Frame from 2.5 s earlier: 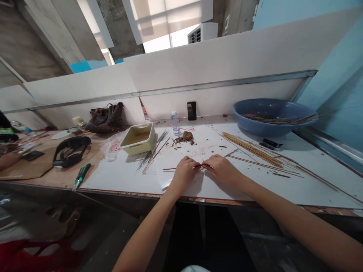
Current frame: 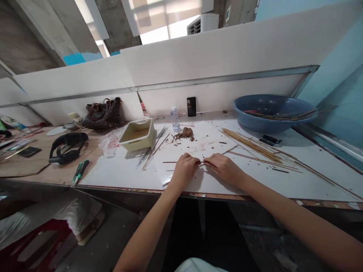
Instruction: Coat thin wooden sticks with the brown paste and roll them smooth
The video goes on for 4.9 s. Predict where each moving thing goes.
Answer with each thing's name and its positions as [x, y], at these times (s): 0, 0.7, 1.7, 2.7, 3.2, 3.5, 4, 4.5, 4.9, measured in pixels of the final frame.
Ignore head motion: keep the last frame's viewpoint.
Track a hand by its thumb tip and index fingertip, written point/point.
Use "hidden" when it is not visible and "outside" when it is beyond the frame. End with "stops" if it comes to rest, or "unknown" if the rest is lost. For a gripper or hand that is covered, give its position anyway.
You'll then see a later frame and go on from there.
paste-coated thin stick: [193, 162] [196, 161] [196, 163] [196, 163] [196, 164] [196, 163] [196, 160] [188, 149] [177, 139]
left hand: [200, 164]/[202, 163] [197, 163]/[197, 162] [201, 164]/[201, 162] [200, 164]/[201, 164] [201, 164]/[201, 165] [199, 164]/[200, 164] [196, 161]/[198, 159] [199, 164]/[201, 168] [178, 159]/[178, 163]
right hand: [206, 165]/[201, 163] [206, 163]/[202, 162] [205, 164]/[202, 165] [205, 165]/[201, 165] [206, 165]/[200, 164] [206, 164]/[202, 164] [210, 160]/[206, 160] [198, 171]/[195, 180] [203, 182]/[196, 182]

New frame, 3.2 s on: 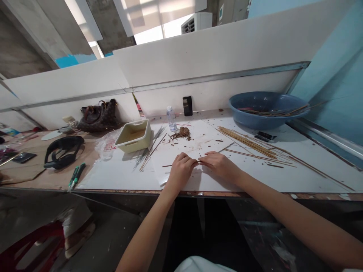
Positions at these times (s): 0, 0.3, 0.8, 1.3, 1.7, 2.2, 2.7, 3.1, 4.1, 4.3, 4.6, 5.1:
paste-coated thin stick: [192, 163] [192, 162] [192, 159] [182, 149] [171, 140] [155, 145] [154, 151] [154, 151] hidden hidden hidden hidden
lump of brown paste: [184, 131] [184, 131] [184, 131] [184, 131] [184, 131] [184, 131] [184, 131] [184, 131] [185, 130] [180, 131] [174, 132] [155, 133]
left hand: [198, 163]/[198, 164] [196, 163]/[197, 163] [193, 160]/[194, 159] [195, 163]/[198, 167] [174, 159]/[174, 163] [147, 154]/[148, 158] [140, 153]/[142, 154] [183, 149]/[184, 151] [190, 131]/[188, 128] unknown
right hand: [203, 164]/[197, 163] [202, 163]/[199, 163] [206, 158]/[203, 159] [194, 171]/[191, 179] [199, 181]/[192, 181] [217, 194]/[209, 197] [225, 191]/[215, 189] [221, 141]/[211, 146] [213, 136]/[216, 144] [213, 136]/[215, 143] [211, 143]/[216, 149] [188, 141]/[191, 143]

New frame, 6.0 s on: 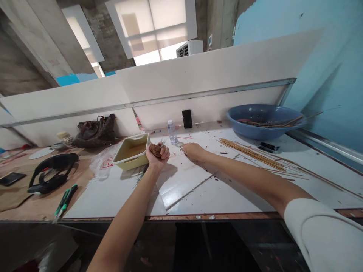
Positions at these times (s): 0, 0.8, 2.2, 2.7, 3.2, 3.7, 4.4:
lump of brown paste: [156, 150] [182, 155] hidden hidden [181, 155] stops
left hand: [152, 143]/[159, 145] [179, 145]/[184, 150] unknown
right hand: [183, 152]/[185, 151] [185, 160]/[189, 157] [129, 159]/[130, 154] [130, 153]/[130, 149] [182, 152]/[181, 153] [185, 150]/[182, 155] [192, 156]/[189, 161]

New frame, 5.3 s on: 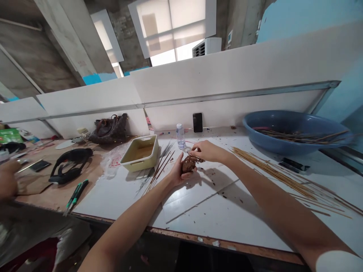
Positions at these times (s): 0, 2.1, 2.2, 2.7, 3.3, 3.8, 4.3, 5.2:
lump of brown paste: [188, 164] [194, 160] [191, 159] [196, 158] [202, 146] [198, 146] [197, 148] [207, 148]
left hand: [186, 151]/[196, 162] [191, 154]/[194, 163] [191, 151]/[195, 160] [199, 148]/[203, 149] [204, 137]/[205, 135] [198, 131]/[196, 140] [197, 138]/[196, 140] [195, 144]/[202, 144]
right hand: [188, 154]/[193, 157] [192, 136]/[192, 149] [188, 138]/[184, 150] [193, 133]/[189, 142] [208, 125]/[204, 129] [209, 127]/[205, 130] [203, 129]/[199, 133] [198, 133]/[202, 144]

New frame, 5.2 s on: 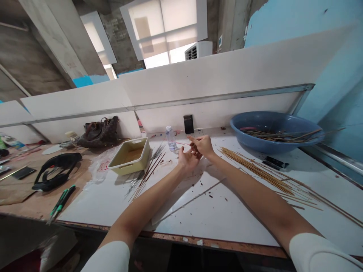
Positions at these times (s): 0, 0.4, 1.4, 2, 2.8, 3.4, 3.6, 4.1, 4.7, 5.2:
lump of brown paste: [195, 150] [193, 154] [187, 147] [188, 147] [190, 139] [185, 143] stops
bare thin wooden stick: hidden hidden hidden hidden hidden hidden hidden hidden [237, 158] [226, 146]
right hand: [185, 136]/[190, 146] [182, 139]/[188, 148] [186, 132]/[183, 139] [181, 137]/[185, 147] [187, 127]/[186, 129] [189, 123]/[188, 124] [191, 122]/[189, 126] [208, 137]/[213, 139] [226, 151]/[225, 149] [208, 135]/[209, 138]

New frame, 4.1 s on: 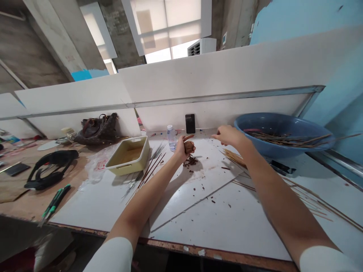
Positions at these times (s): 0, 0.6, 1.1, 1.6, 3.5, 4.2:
lump of brown paste: [189, 147] [191, 144] [188, 144] [189, 138] [189, 143] [188, 142]
bare thin wooden stick: hidden [240, 161] [229, 148] [213, 151] [210, 148] [211, 148]
left hand: [187, 135]/[192, 136] [187, 134]/[193, 135] [184, 133]/[192, 134] [181, 131]/[190, 131] [192, 134]/[191, 137] [191, 132]/[192, 136]
right hand: [211, 137]/[217, 140] [228, 153]/[228, 151] [211, 136]/[211, 139] [186, 144]/[188, 141] [188, 139]/[190, 145] [187, 135]/[192, 140]

